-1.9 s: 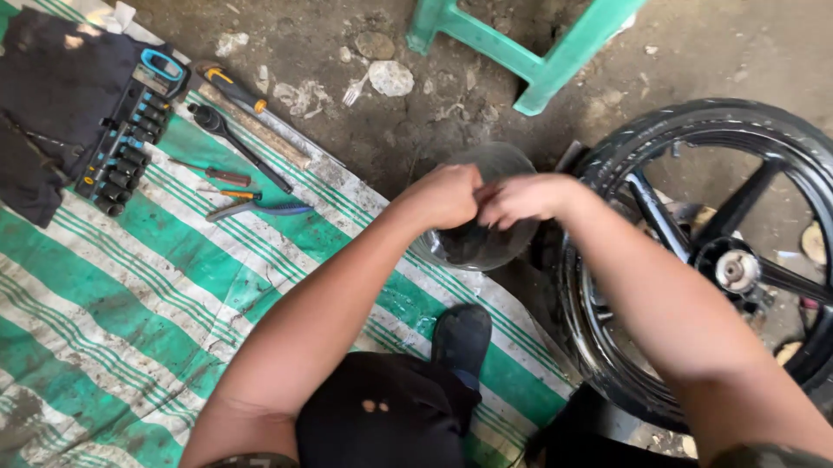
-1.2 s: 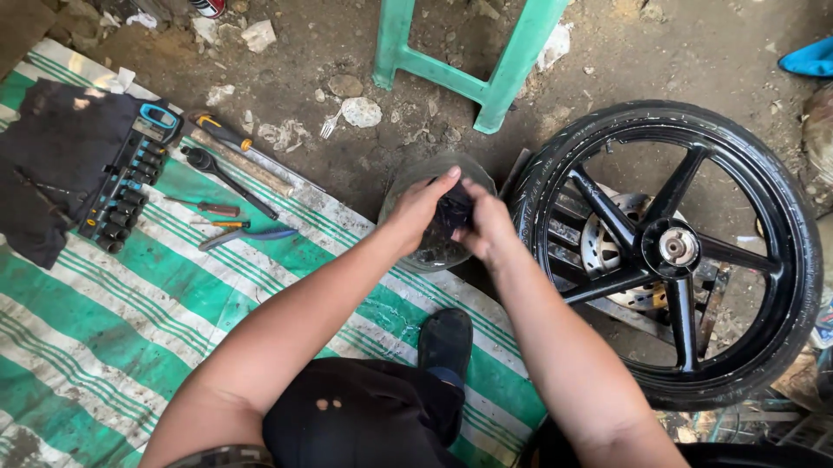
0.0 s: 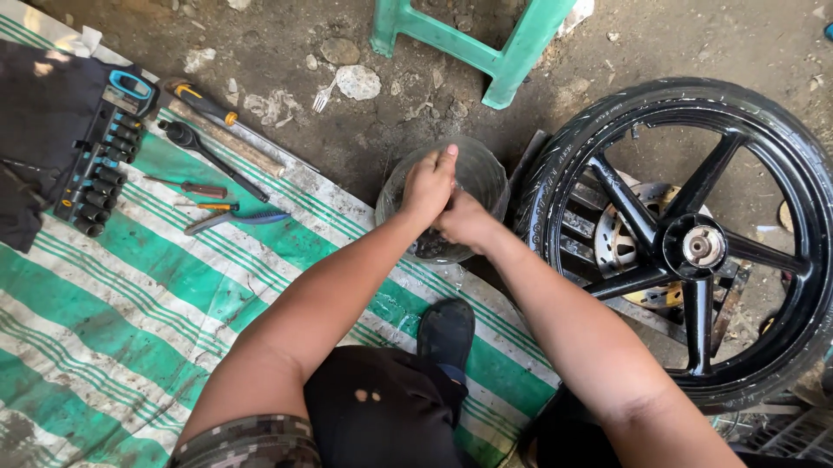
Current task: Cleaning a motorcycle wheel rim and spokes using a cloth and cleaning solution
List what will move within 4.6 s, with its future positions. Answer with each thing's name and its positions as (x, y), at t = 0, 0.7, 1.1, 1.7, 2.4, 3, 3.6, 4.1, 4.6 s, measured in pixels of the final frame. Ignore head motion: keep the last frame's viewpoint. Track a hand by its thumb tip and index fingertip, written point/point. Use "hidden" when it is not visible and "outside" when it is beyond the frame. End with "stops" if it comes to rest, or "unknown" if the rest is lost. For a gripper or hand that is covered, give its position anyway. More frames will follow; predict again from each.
dark cleaning cloth: (446, 208) (488, 173) (494, 184) (532, 208) (519, 209) (500, 208) (504, 189) hidden hidden
left hand: (452, 146)/(454, 178) (486, 171)/(492, 156) (495, 171)/(494, 162) (543, 217)/(550, 193) (524, 209)/(524, 196) (500, 205)/(499, 195) (511, 179)/(512, 167) (516, 217)/(517, 205) (515, 215)/(512, 211)
right hand: (423, 215)/(423, 204) (497, 141)/(484, 151) (550, 133)/(468, 141) (563, 124)/(475, 121) (551, 138)/(453, 136) (572, 143)/(479, 133) (572, 122)/(469, 116) (603, 144)/(548, 115) (607, 119)/(557, 84)

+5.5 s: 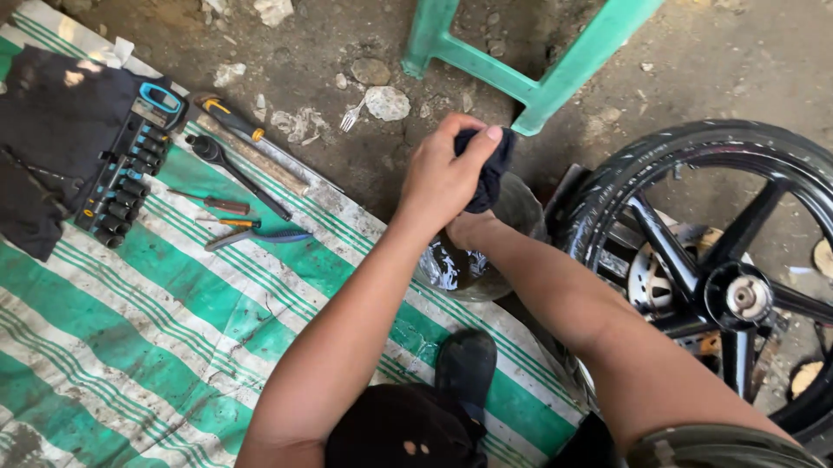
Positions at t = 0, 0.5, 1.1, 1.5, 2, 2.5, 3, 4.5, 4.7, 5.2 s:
dark cleaning cloth: (484, 166) (492, 182) (522, 282) (714, 315) (657, 193) (591, 284) (604, 330) outside (797, 396) outside
left hand: (498, 137)/(487, 133) (490, 165)/(483, 145) (516, 261)/(516, 234) (604, 278)/(600, 266) (553, 278)/(574, 217) (554, 276)/(573, 219) (552, 270)/(572, 216) (546, 272)/(574, 216) (543, 270)/(569, 212) (536, 271)/(568, 214)
right hand: (450, 253)/(452, 250) (514, 249)/(487, 222) (503, 268)/(518, 262) (730, 315)/(740, 290) (656, 197)/(677, 179) (579, 301)/(583, 279) (598, 356)/(602, 351) outside (810, 436)/(808, 431) outside

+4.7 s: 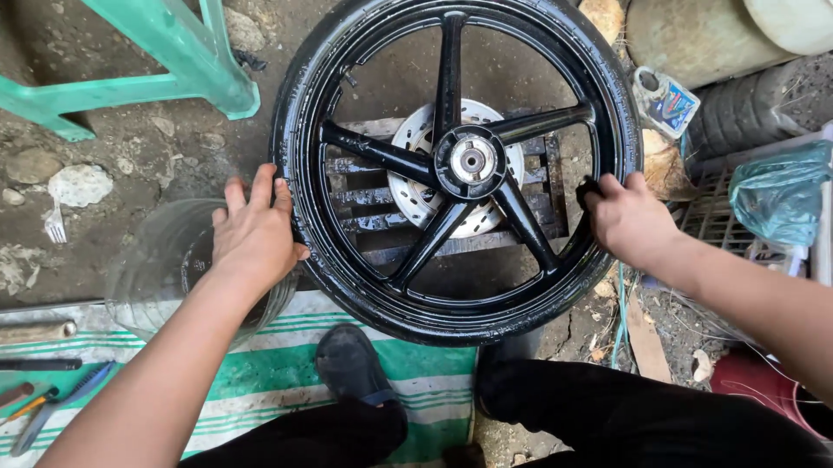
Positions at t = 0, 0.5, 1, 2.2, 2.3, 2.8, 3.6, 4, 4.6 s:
dark cleaning cloth: (587, 192) (556, 61) (519, 25) (405, 13) (346, 46) (536, 48) (595, 237) (514, 208) (482, 273)
left hand: (299, 253)/(277, 184) (294, 259)/(280, 187) (293, 263)/(279, 189) (294, 259)/(284, 191) (296, 259)/(285, 191) (299, 256)/(283, 187) (334, 216)/(338, 195) (371, 237)/(364, 213) (445, 277)/(442, 262)
right hand: (611, 220)/(610, 215) (563, 74)/(553, 68) (528, 44)/(517, 33) (403, 44)/(398, 33) (375, 56)/(369, 55) (536, 72)/(528, 57) (590, 213)/(585, 190) (507, 231)/(516, 186) (480, 263)/(466, 254)

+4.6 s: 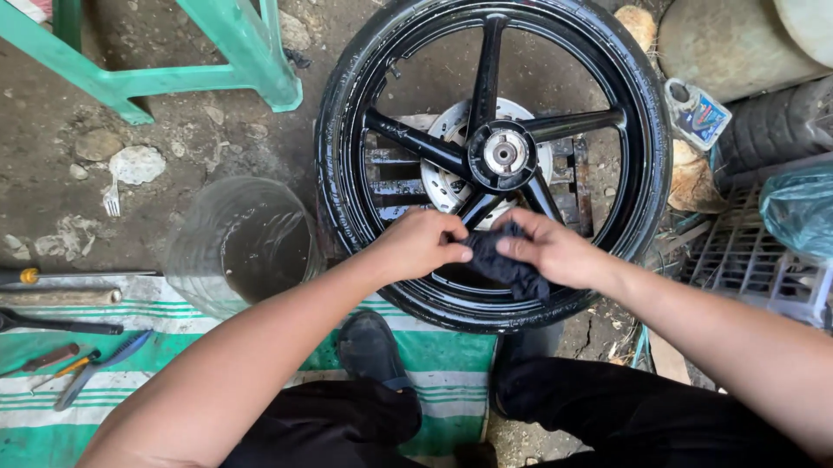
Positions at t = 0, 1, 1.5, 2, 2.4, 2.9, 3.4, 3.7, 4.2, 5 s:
dark cleaning cloth: (504, 257) (483, 230) (496, 208) (494, 180) (515, 205) (513, 235) (504, 236) (504, 240) (528, 235) (539, 235)
left hand: (466, 259)/(464, 246) (437, 250)/(440, 227) (462, 254)/(459, 212) (483, 250)/(478, 203) (473, 265)/(479, 224) (500, 314)/(508, 271) (497, 304)/(506, 264) (496, 305)/(504, 266) (493, 297)/(512, 259) (500, 290)/(545, 247)
right hand: (502, 247)/(488, 239) (571, 219)/(591, 211) (530, 160)/(541, 138) (496, 139)/(516, 121) (542, 164)/(541, 153) (516, 179)/(521, 176) (512, 228)/(519, 215) (524, 225)/(523, 213) (562, 182)/(573, 187) (534, 184)/(527, 198)

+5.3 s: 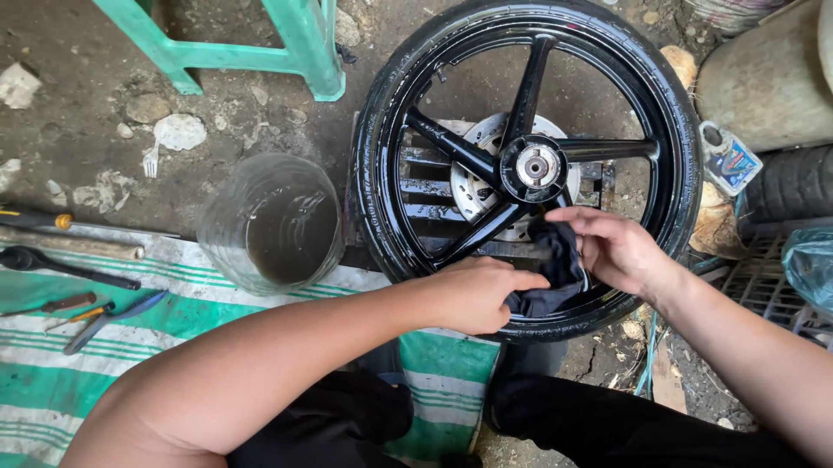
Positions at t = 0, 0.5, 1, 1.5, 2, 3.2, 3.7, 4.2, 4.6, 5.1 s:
dark cleaning cloth: (557, 266) (573, 235) (566, 262) (565, 259) (572, 266) (580, 275) (613, 253) (591, 239) (586, 239) (570, 262)
left hand: (501, 308)/(547, 287) (557, 282)/(549, 258) (567, 288)/(568, 258) (562, 288)/(568, 260) (563, 287)/(572, 263) (559, 283)/(572, 263) (560, 290)/(581, 269) (567, 304)/(588, 274) (567, 302)/(587, 272) (563, 302)/(579, 277)
right hand: (572, 228)/(553, 213) (593, 213)/(569, 190) (554, 213)/(543, 206) (549, 201)/(552, 198) (569, 232)/(546, 199) (568, 228)/(565, 205) (656, 223)/(651, 193) (598, 213)/(599, 186) (589, 210)/(595, 189) (577, 230)/(557, 205)

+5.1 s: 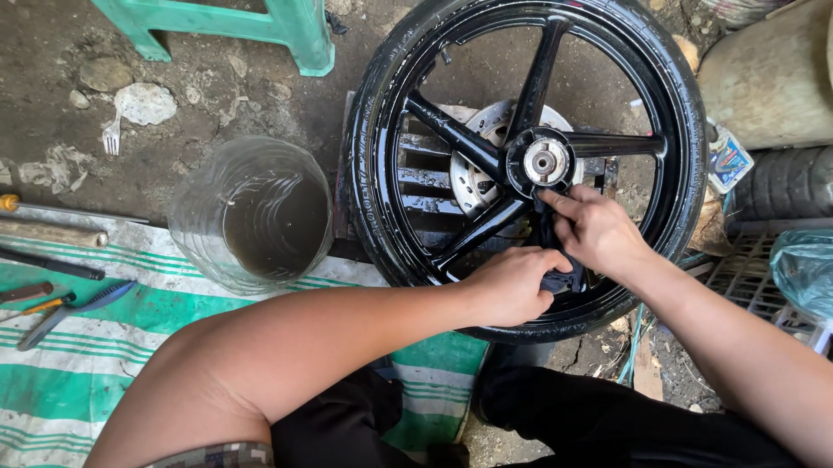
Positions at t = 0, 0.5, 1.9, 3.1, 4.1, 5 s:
dark cleaning cloth: (554, 254) (549, 262) (566, 271) (662, 195) (688, 241) (502, 128)
black motorcycle wheel: (538, 164) (538, 164) (538, 164) (507, 147) (521, 196) (521, 196)
left hand: (548, 294)/(564, 269) (544, 291)/(562, 267) (555, 281)/(568, 268) (525, 304)/(517, 284) (526, 268)/(511, 208) (462, 32)/(507, 60)
right hand: (562, 222)/(543, 196) (539, 204)/(539, 199) (567, 214)/(569, 193) (698, 191)/(685, 140) (789, 205)/(705, 170) (607, 167)/(606, 123)

